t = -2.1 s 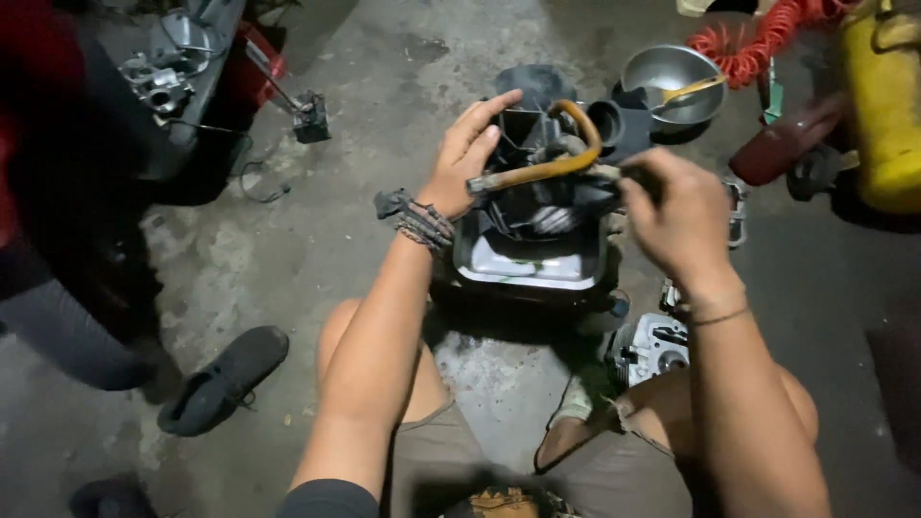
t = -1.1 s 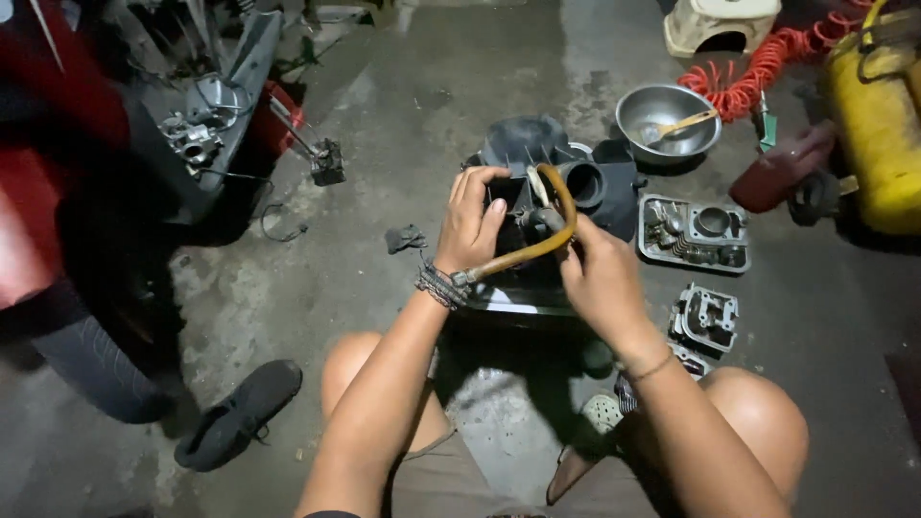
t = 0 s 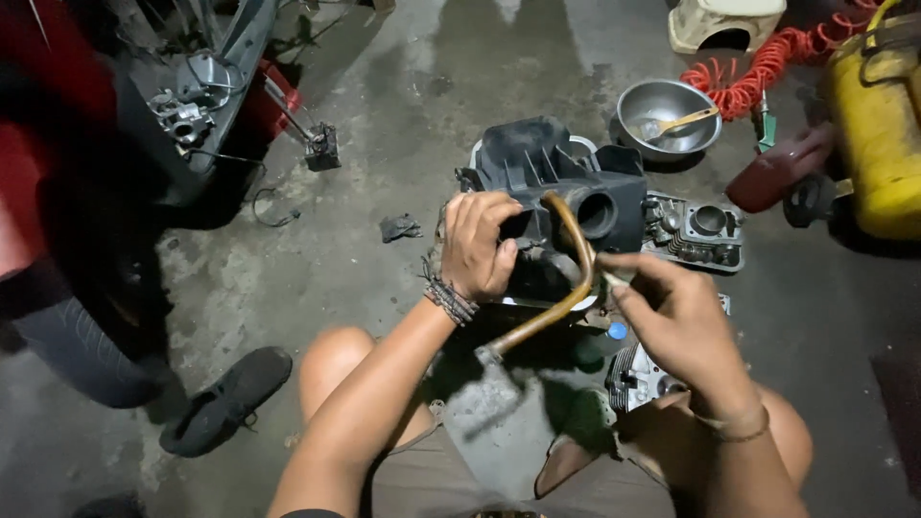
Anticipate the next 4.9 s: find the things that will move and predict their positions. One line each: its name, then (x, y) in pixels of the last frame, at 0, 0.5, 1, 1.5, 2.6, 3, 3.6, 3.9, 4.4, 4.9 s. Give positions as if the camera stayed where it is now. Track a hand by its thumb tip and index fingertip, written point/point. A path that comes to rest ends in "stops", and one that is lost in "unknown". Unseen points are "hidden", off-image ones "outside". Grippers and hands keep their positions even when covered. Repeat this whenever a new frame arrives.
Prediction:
cream toothbrush: (604, 276) (585, 270) (569, 265) (557, 240) (610, 231) (591, 219) (608, 297) (604, 314) (596, 329) (613, 290)
right hand: (624, 299)/(601, 267) (578, 283)/(584, 256) (572, 301)/(575, 284) (565, 286)/(573, 258) (648, 261)/(625, 235) (625, 240)/(602, 218) (648, 330)/(627, 313) (635, 345)/(612, 326) (620, 360)/(598, 330) (662, 314)/(629, 293)

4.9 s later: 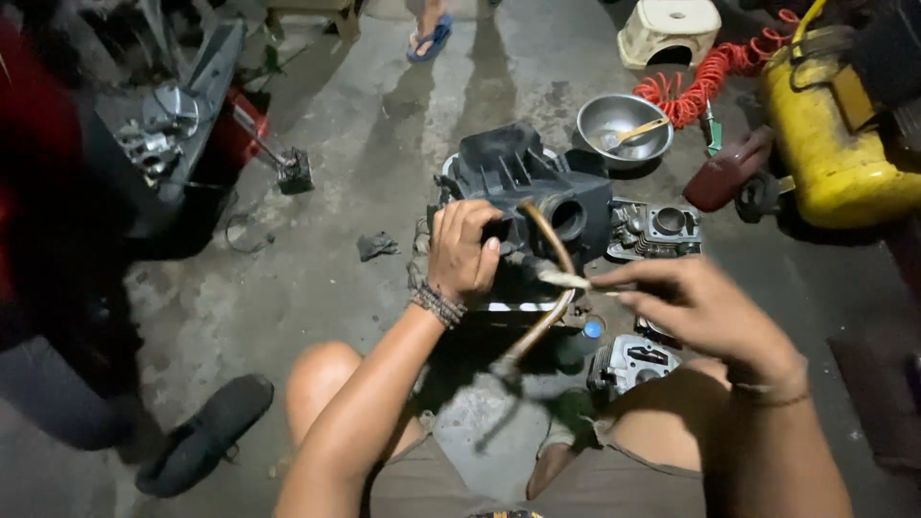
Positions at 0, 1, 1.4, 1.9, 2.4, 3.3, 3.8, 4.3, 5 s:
cream toothbrush: (584, 285) (583, 256) (556, 270) (572, 269) (585, 276) (608, 306) (566, 276) (577, 260) (575, 267)
right hand: (630, 305)/(599, 287) (618, 276)/(604, 259) (591, 289)/(574, 274) (603, 290)/(587, 262) (622, 291)/(601, 272) (651, 321)/(625, 301) (606, 269)/(589, 266) (611, 260)/(610, 266) (604, 268)/(604, 278)

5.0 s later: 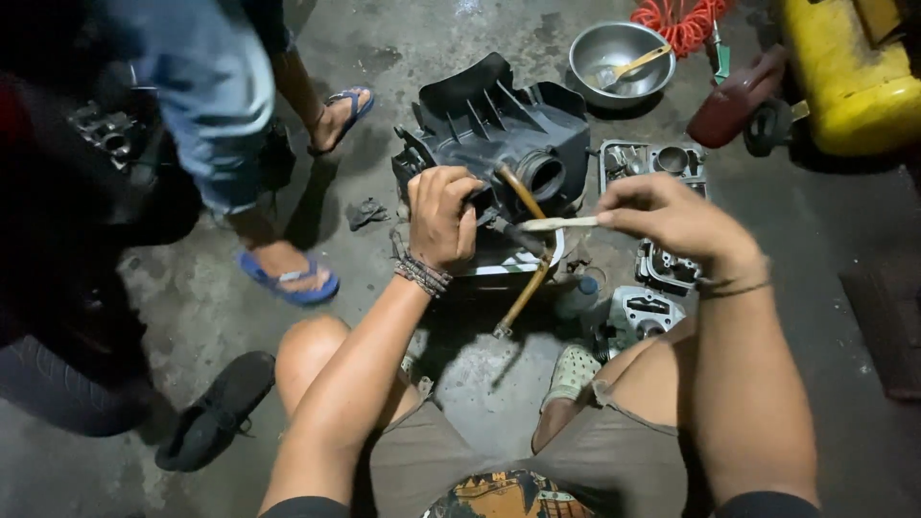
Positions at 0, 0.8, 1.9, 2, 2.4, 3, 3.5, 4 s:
black plastic air filter box with orange hose: (498, 158) (491, 173) (479, 186) (477, 178) (500, 175) (510, 166) (517, 143) (513, 147)
cream toothbrush: (568, 222) (518, 223) (517, 214) (574, 166) (583, 129) (605, 113) (648, 73) (616, 114)
left hand: (473, 203)/(483, 183) (477, 226)/(458, 175) (419, 206)/(410, 154) (421, 197)/(413, 151) (479, 229)/(444, 152) (459, 229)/(462, 178) (471, 208)/(452, 154) (452, 171)/(406, 132)
right hand: (601, 220)/(601, 231) (551, 225)/(542, 222) (559, 223)/(537, 214) (588, 189)/(574, 167) (585, 155)/(588, 169) (598, 131)/(596, 138) (643, 112)/(617, 119) (600, 143)/(602, 174)

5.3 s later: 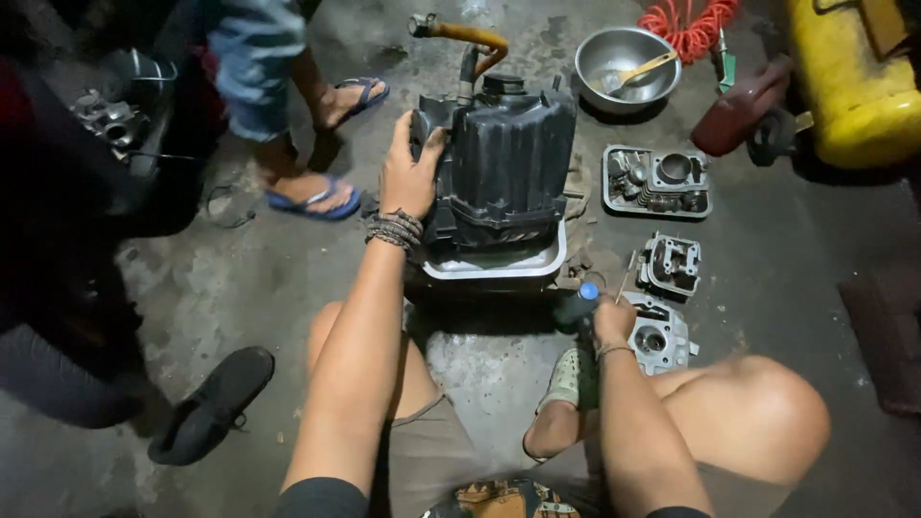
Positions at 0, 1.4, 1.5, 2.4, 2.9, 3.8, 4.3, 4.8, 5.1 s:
black plastic air filter box with orange hose: (501, 165) (490, 170) (488, 170) (484, 182) (485, 180) stops
cream toothbrush: (625, 281) (613, 122) (588, 138) (551, 115) (540, 118) (574, 107) (582, 101) (565, 102) (592, 90)
clear plastic bottle of green liquid with blue cap: (576, 308) (618, 220) (624, 230) (618, 193) (611, 193) (640, 190) (645, 188) (630, 184) (653, 180)
left hand: (441, 129)/(415, 112) (425, 140)/(420, 126) stops
right hand: (603, 297)/(607, 294) (595, 197)/(627, 167) (589, 211)/(639, 179) (571, 191)/(635, 133) (562, 193)/(620, 132) (588, 182)/(648, 118) (593, 177)/(656, 119) (579, 176)/(628, 112) (602, 167)/(666, 121)

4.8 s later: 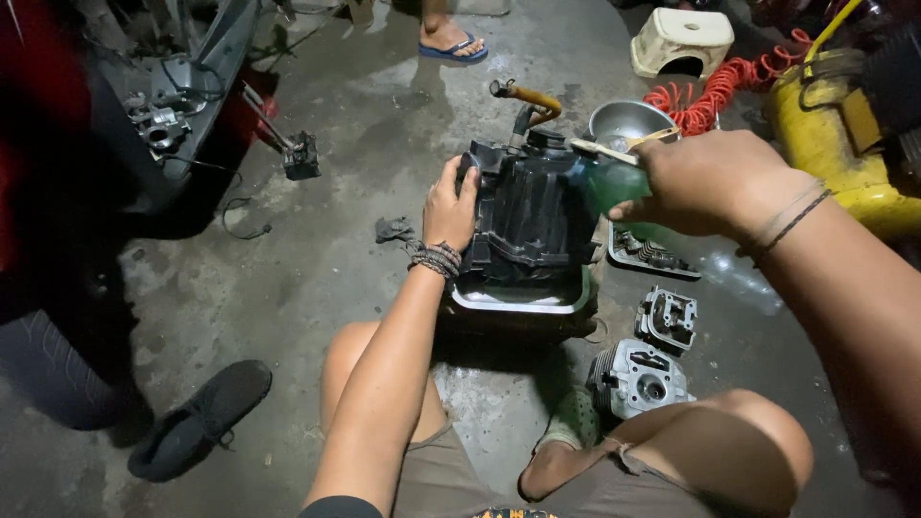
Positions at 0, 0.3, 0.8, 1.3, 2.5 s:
cream toothbrush: (610, 152) (634, 145) (658, 159) (645, 171) (622, 174)
clear plastic bottle of green liquid with blue cap: (676, 230) (693, 229) (713, 237) (703, 247) (672, 239)
right hand: (619, 219)/(665, 168) (638, 213)/(697, 179) (660, 225)/(720, 193) (650, 238)/(706, 203) (628, 238)/(680, 194)

